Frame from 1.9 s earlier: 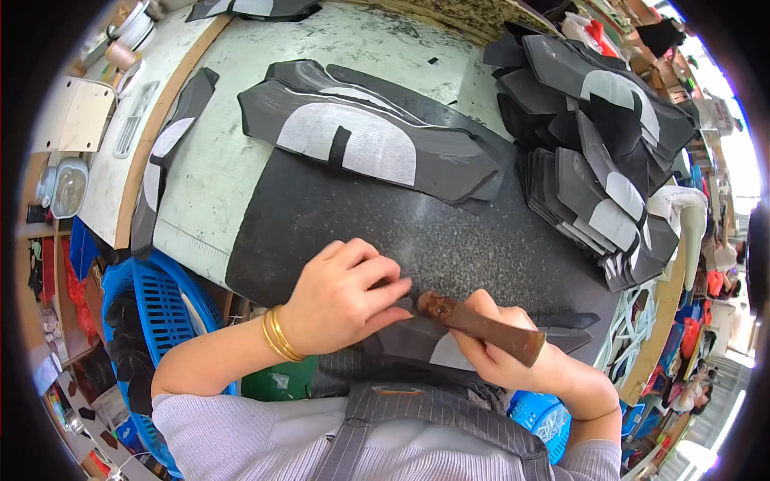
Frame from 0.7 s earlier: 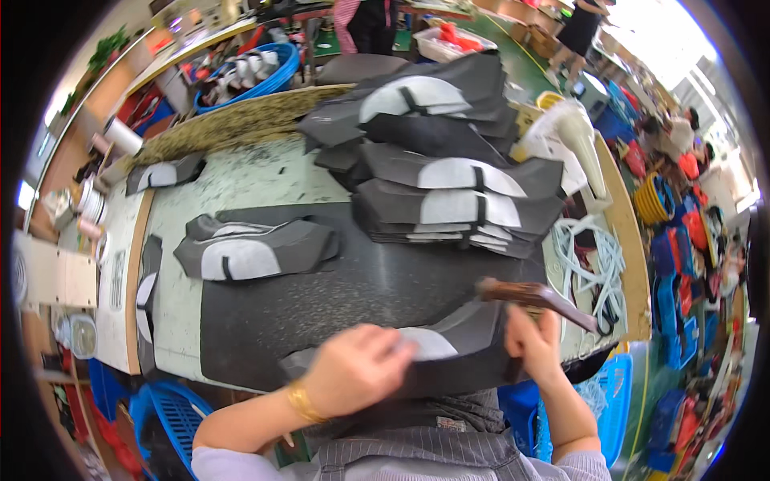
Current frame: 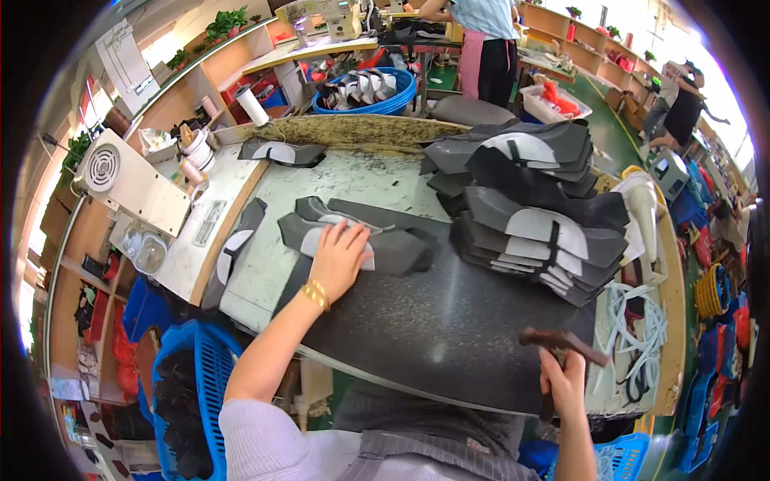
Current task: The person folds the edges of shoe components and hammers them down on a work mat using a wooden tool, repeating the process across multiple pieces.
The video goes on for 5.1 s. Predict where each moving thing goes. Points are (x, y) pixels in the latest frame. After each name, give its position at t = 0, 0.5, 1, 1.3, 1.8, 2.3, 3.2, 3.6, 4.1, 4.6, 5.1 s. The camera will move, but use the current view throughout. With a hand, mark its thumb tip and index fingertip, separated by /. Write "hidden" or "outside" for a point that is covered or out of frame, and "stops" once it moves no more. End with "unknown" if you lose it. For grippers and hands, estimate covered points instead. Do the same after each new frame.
rusty hammer with wooden handle: (561, 345) (391, 237) (476, 273) (539, 380) (516, 373) (525, 347) (523, 339) (498, 359) (529, 337) (526, 343) (493, 356)
gray shoe upper with white patch: (345, 250) (321, 289) (385, 354) (421, 358) (422, 359) (423, 360) (418, 357) (413, 360) (437, 356) (444, 360) (447, 360)
gray shoe upper with white patch: (340, 219) (348, 267) (358, 224) stops
left hand: (374, 251)/(368, 234) (353, 310)/(349, 301) (427, 346)/(426, 338) (459, 346)/(468, 337) (469, 343)/(474, 337) (463, 352)/(473, 345) (442, 354)/(455, 344) (439, 358)/(448, 345) (465, 346)/(470, 339) (442, 354)/(458, 349) (438, 347)/(453, 341)
right hand: (542, 350)/(540, 336) (383, 271)/(388, 255) (443, 292)/(453, 275) (505, 387)/(517, 362) (500, 381)/(511, 363) (506, 360)/(500, 341) (501, 355)/(497, 335) (484, 370)/(478, 349) (499, 352)/(496, 337) (498, 356)/(501, 340) (492, 358)/(488, 342)

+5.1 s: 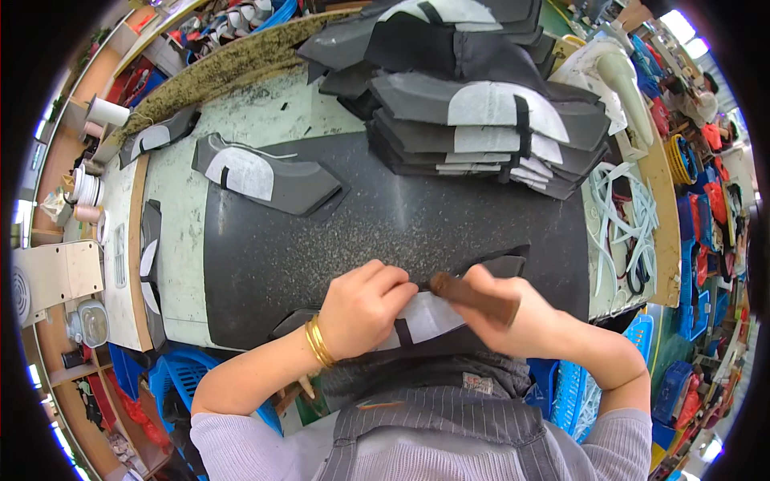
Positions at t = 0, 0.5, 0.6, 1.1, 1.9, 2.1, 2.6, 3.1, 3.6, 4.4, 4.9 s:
rusty hammer with wooden handle: (473, 298) (524, 249) (540, 259) (519, 256) (443, 304) (452, 264) (428, 271) (409, 286) (388, 308) (360, 306) (613, 270)
gray shoe upper with white patch: (415, 320) (437, 307) (436, 309) (432, 309) (416, 324) (418, 315) (407, 319) (397, 326) (384, 334) (382, 334) (451, 107)
left hand: (399, 298)/(415, 286) (419, 285)/(432, 277) (418, 293)/(433, 279) (397, 302)/(407, 289) (376, 319)/(385, 302) (363, 323)/(367, 305) (340, 330)/(345, 310) (332, 330)/(332, 314) (332, 329)/(323, 311) (336, 330)/(323, 318) (369, 170)/(407, 121)
right hand: (471, 300)/(461, 281) (501, 267)/(499, 255) (498, 272)/(497, 258) (478, 284)/(463, 258) (443, 310)/(421, 283) (432, 293)/(420, 265) (405, 305)/(382, 282) (379, 321)/(357, 300) (378, 326)/(376, 307) (353, 315)/(341, 298) (603, 266)/(597, 275)

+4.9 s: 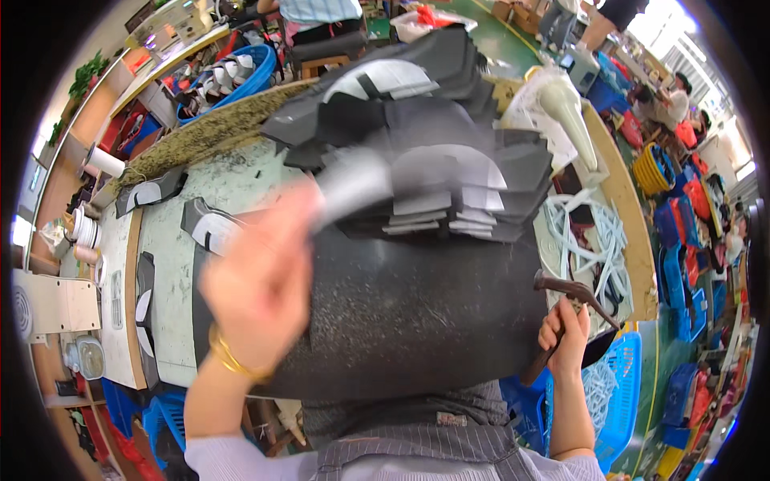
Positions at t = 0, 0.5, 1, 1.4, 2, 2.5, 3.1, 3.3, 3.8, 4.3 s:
rusty hammer with wooden handle: (573, 297) (551, 296) (533, 300) (434, 309) (469, 361) (459, 347) (444, 338) (447, 349) (437, 353) (417, 366)
gray shoe upper with white patch: (363, 180) (472, 137) (434, 161) stops
gray shoe upper with white patch: (217, 231) (217, 231) (216, 304) (328, 382) (328, 372) (330, 372) (327, 372) (330, 372) (327, 371) (316, 377)
left hand: (302, 241)/(319, 203) (428, 199)/(454, 170) (233, 303)/(217, 297) (362, 348)/(358, 339) (378, 349)/(374, 340) (394, 333)/(394, 326) (379, 352)/(394, 343) (380, 351)/(393, 337) (374, 357)/(382, 342) (356, 365)/(365, 353)
right hand: (562, 295)/(557, 305) (546, 301)/(545, 308) (509, 308)/(509, 299) (408, 351)/(407, 315) (455, 369)/(433, 336) (444, 367)/(441, 343) (435, 351)/(423, 335) (434, 357)/(426, 342) (428, 358)/(408, 339) (410, 371)/(399, 350)

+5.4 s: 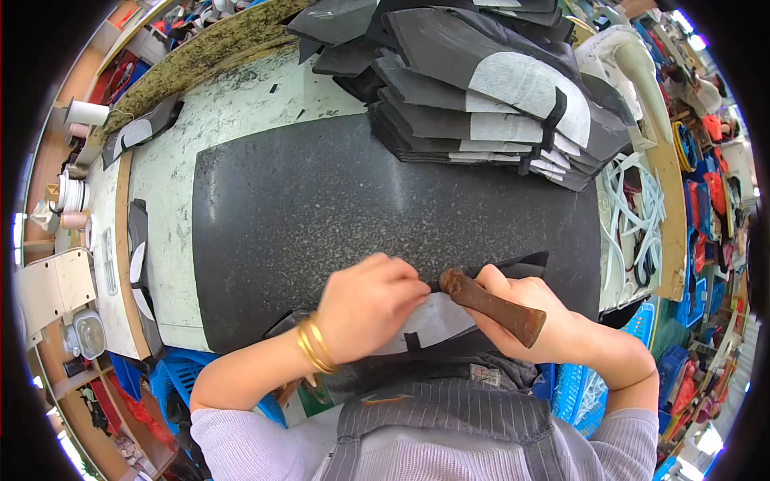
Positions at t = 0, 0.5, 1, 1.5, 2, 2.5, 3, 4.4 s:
rusty hammer with wooden handle: (491, 305) (579, 256) (567, 250) (520, 257) (487, 264) (466, 269) (443, 281) (536, 205)
gray shoe upper with white patch: (419, 326) (467, 304) (465, 302) (456, 303) (442, 312) (425, 319) (406, 324) (454, 311)
left hand: (404, 302)/(418, 288) (430, 302)/(453, 280) (424, 287)/(440, 278) (410, 297)/(422, 282) (387, 311)/(397, 294) (360, 319)/(370, 299) (349, 319)/(351, 302) (452, 331)/(462, 304)
right hand: (480, 312)/(472, 287) (540, 265)/(533, 249) (534, 263)/(530, 239) (496, 285)/(497, 264) (473, 287)/(461, 266) (439, 300)/(418, 273) (409, 312)/(383, 293) (510, 225)/(501, 207)

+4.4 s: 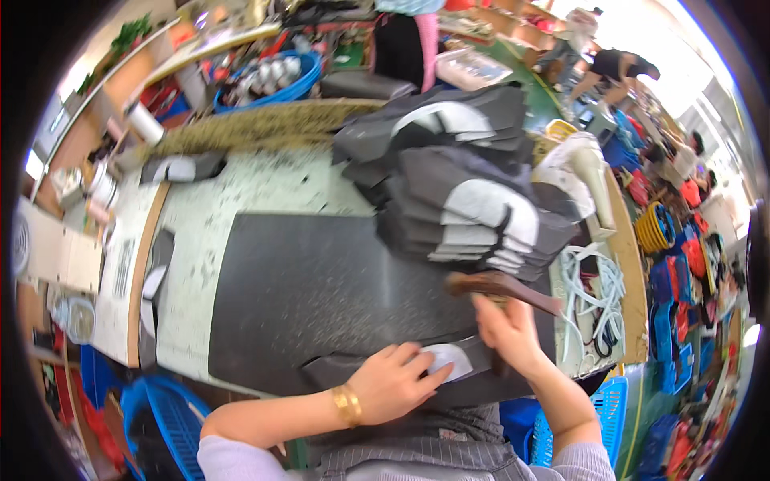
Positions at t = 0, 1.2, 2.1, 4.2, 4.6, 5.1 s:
rusty hammer with wooden handle: (502, 290) (575, 338) (565, 359) (432, 345) (415, 346) (372, 368)
gray shoe upper with white patch: (431, 363) (516, 187) stops
gray shoe upper with white patch: (152, 297) (163, 269) (409, 356) (396, 378) (388, 379) (377, 387)
left hand: (429, 387)/(439, 364) (172, 287)/(159, 266) (406, 356)/(401, 319) (345, 377)/(355, 363) (323, 378)/(334, 362) (326, 377)/(326, 363)
right hand: (480, 305)/(475, 292) (573, 334)/(567, 346) (540, 364)/(544, 347) (412, 361)/(386, 336) (389, 368)/(370, 353) (367, 371)/(349, 357)

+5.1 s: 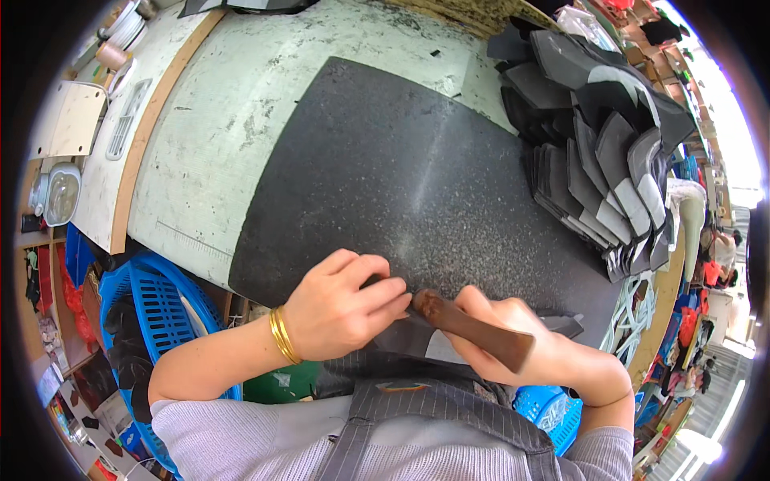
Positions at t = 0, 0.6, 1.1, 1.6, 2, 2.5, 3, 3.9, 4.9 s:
rusty hammer with wooden handle: (472, 328) (474, 317) (449, 292) (615, 334) (594, 327) (596, 324) (558, 241) (458, 76) (561, 345)
gray shoe upper with white patch: (457, 345) (459, 344) (464, 342) (708, 153) (646, 197) stops
gray shoe upper with white patch: (244, 4) (244, 4) (244, 4) (244, 4) (244, 4) (220, 14) (284, 225) hidden (448, 319)
gray shoe upper with white patch: hidden hidden hidden hidden hidden (232, 6) (297, 179) hidden (384, 99)
left hand: (390, 316)/(400, 300) (391, 314)/(396, 297) (432, 340)/(440, 322) (661, 166)/(684, 155) (467, 19)/outside (208, 30)/(228, 1) (368, 241)/(360, 171) (81, 302)/(78, 278) (505, 301)/(512, 284)
right hand: (460, 328)/(446, 307) (455, 324)/(462, 307) (444, 302)/(431, 275) (611, 332)/(606, 339) (586, 326)/(587, 333) (591, 332)/(593, 337) (526, 252)/(531, 228) (464, 84)/(468, 70) (543, 354)/(555, 338)

